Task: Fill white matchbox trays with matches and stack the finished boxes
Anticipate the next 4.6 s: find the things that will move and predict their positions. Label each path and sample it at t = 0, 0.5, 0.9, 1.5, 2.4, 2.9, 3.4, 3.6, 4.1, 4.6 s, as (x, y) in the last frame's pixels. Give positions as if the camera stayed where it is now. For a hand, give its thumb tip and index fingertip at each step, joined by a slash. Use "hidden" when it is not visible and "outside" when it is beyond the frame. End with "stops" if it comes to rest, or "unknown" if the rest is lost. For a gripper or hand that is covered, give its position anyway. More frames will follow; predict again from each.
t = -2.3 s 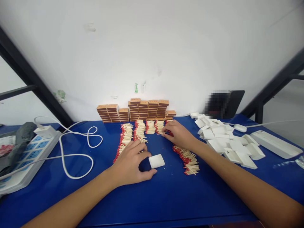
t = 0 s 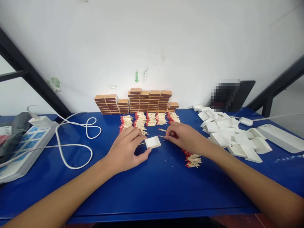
white matchbox tray: (153, 142) (155, 146) (155, 146) (154, 146) (157, 149) (143, 127) (143, 130) (148, 135) (152, 140) (154, 147)
red-tipped match: (162, 130) (162, 131) (162, 133) (154, 144) hidden hidden hidden hidden hidden hidden
red-tipped match: (161, 136) hidden hidden hidden (156, 138) (140, 148) (145, 150) (151, 134) hidden hidden
left hand: (149, 147)/(149, 141) (152, 150)/(151, 144) (151, 151)/(150, 144) (151, 150)/(151, 144) (151, 154)/(153, 146) (138, 132)/(138, 126) (140, 135)/(138, 128) (145, 141)/(143, 134) (149, 145)/(148, 137) (152, 152)/(150, 145)
right hand: (165, 137)/(168, 139) (166, 130)/(167, 133) (165, 131)/(167, 135) (159, 142)/(160, 146) (159, 136)/(162, 139) (143, 145)/(144, 145) (149, 144)/(152, 148) (156, 134)/(158, 136) (156, 135)/(157, 138) (164, 125)/(163, 125)

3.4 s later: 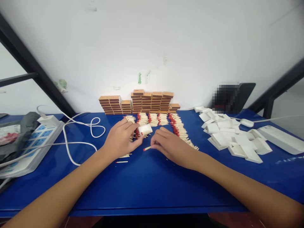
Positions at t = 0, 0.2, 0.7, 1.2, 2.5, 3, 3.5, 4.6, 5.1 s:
white matchbox tray: (145, 130) (150, 135) (154, 140) (156, 146) (154, 144) stops
red-tipped match: (148, 148) (154, 133) hidden hidden hidden hidden hidden hidden hidden
small bunch of red-tipped matches: hidden hidden hidden hidden (164, 131) (156, 143) hidden hidden hidden
small bunch of red-tipped matches: hidden hidden hidden hidden hidden hidden (163, 129) (162, 135) (163, 136)
left hand: (142, 134)/(141, 127) (147, 140)/(146, 133) (152, 144)/(151, 136) (154, 151)/(152, 144) (151, 147)/(150, 141) stops
right hand: (151, 143)/(154, 147) (158, 133)/(160, 135) (158, 135)/(159, 137) (166, 125)/(165, 125) (168, 131)/(169, 133) (158, 140)/(159, 143) (166, 129)/(168, 128) (164, 133)/(166, 135) (165, 135)/(168, 137)

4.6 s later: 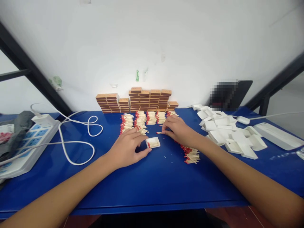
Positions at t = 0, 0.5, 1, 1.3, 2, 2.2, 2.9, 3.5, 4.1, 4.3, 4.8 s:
small bunch of red-tipped matches: hidden hidden hidden hidden hidden (163, 125) (160, 129) (154, 142) hidden hidden hidden
right hand: (162, 131)/(164, 133) (164, 133)/(166, 135) (163, 132)/(166, 135) (163, 133)/(166, 135) (159, 131)/(160, 133) (166, 124)/(166, 124) (164, 127)/(166, 130) (156, 141)/(157, 143) (156, 140)/(155, 142) (156, 140)/(157, 143) (162, 128)/(161, 129)

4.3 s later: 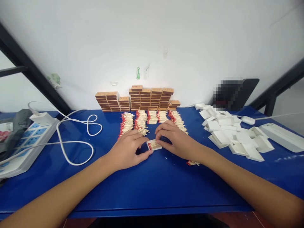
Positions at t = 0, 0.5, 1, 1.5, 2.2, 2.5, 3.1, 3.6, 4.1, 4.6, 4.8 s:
small bunch of red-tipped matches: hidden hidden (161, 124) (162, 125) (163, 124) (163, 125) (155, 142) hidden hidden hidden hidden
red-tipped match: hidden hidden hidden hidden hidden hidden hidden (162, 123) (162, 124) (162, 126) (158, 132)
right hand: (157, 140)/(158, 143) (163, 128)/(162, 129) (165, 123)/(165, 125) (165, 125)/(166, 126) (166, 124)/(168, 126) (166, 124)/(168, 126) (155, 140)/(157, 142) (166, 123)/(166, 123) (165, 124)/(166, 125) (165, 124)/(167, 127) (160, 130)/(162, 133)

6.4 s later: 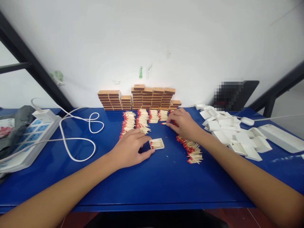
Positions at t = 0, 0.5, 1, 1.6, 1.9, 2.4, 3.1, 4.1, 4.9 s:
small bunch of red-tipped matches: (164, 124) (164, 126) (157, 142) hidden hidden hidden hidden hidden hidden
red-tipped match: hidden hidden hidden hidden hidden hidden (164, 123) (160, 130) hidden
right hand: (168, 123)/(168, 125) (167, 124)/(168, 127) (157, 139)/(159, 141) (166, 124)/(163, 122) (166, 124)/(163, 123) (165, 126)/(166, 128) (167, 124)/(165, 123) (162, 129)/(164, 131) (168, 123)/(165, 121)

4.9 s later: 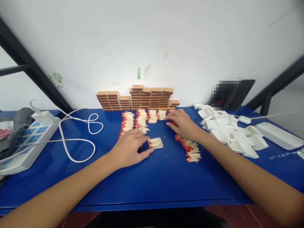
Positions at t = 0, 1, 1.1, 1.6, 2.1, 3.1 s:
small bunch of red-tipped matches: hidden (163, 125) (162, 127) (155, 141) hidden hidden
right hand: (167, 123)/(164, 121) (166, 124)/(167, 126) (165, 126)/(167, 128) (158, 139)/(159, 142) (163, 128)/(159, 128) (165, 123)/(167, 125)

